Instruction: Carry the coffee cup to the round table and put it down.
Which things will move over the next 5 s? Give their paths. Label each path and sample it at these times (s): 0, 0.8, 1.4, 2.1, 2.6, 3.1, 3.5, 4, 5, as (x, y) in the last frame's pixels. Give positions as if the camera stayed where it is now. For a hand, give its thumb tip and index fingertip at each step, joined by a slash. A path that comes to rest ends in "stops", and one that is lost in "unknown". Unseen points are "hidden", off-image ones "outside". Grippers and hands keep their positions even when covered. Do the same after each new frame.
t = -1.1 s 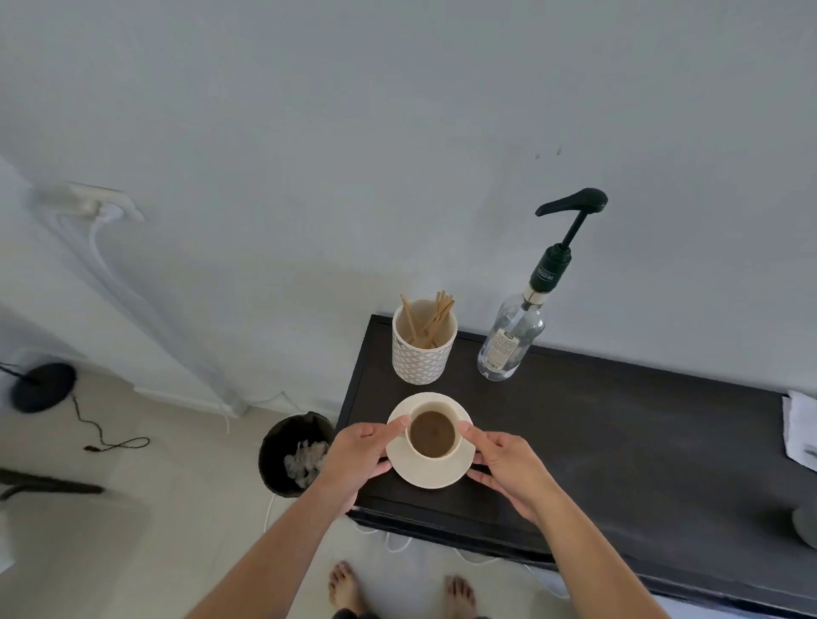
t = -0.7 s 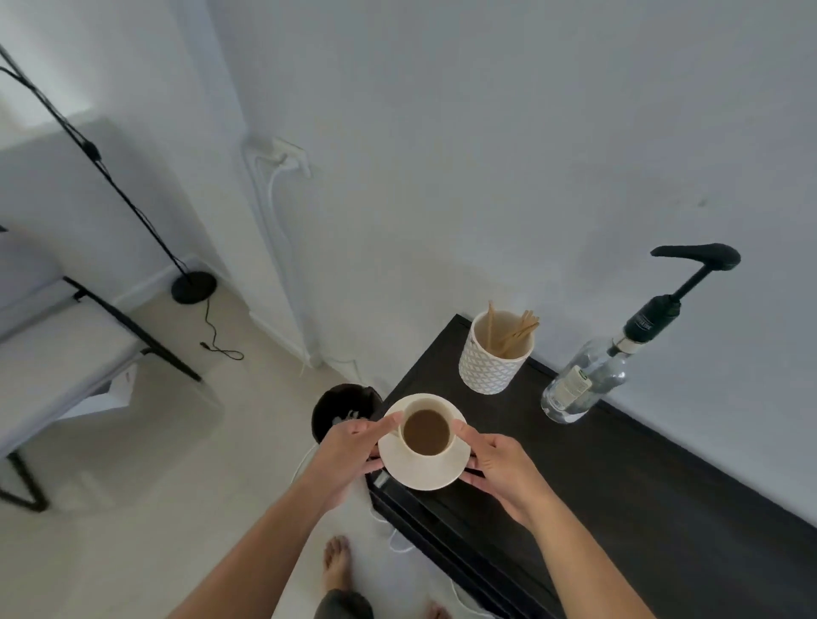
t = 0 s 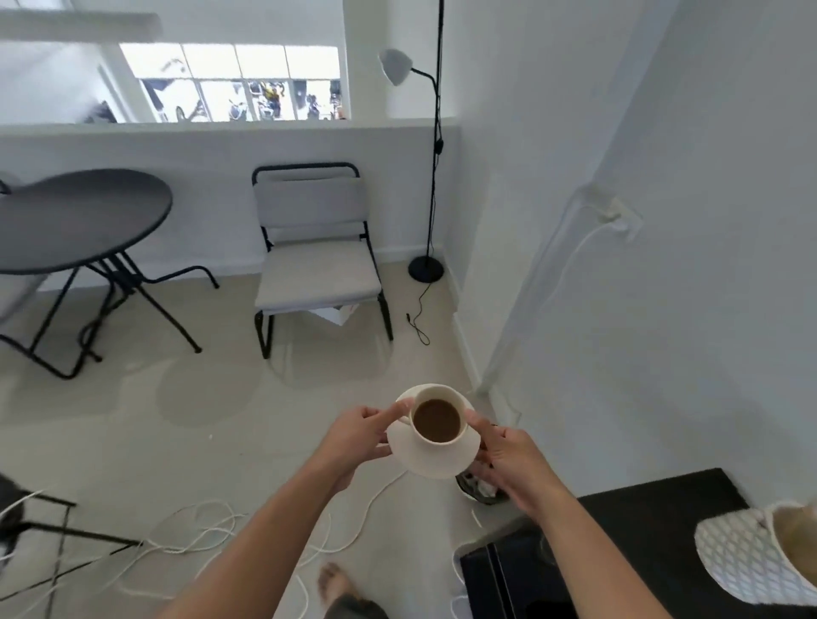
white coffee cup with saucer: (435, 426) (225, 330) (153, 268) (106, 210) (76, 190) (54, 173) (49, 170) (60, 189) (66, 202)
left hand: (411, 400)/(408, 429) (190, 315)/(206, 346) (116, 261)/(135, 291) (71, 201)/(91, 233) (39, 175)/(56, 206) (19, 158)/(32, 187) (16, 151)/(30, 185) (31, 171)/(41, 197) (29, 204)/(36, 208)
right hand: (464, 411)/(461, 448) (240, 304)/(251, 337) (158, 238)/(169, 263) (108, 186)/(121, 208) (75, 164)/(101, 195) (53, 148)/(85, 175) (51, 149)/(78, 172) (68, 178)/(86, 190) (83, 185)/(90, 195)

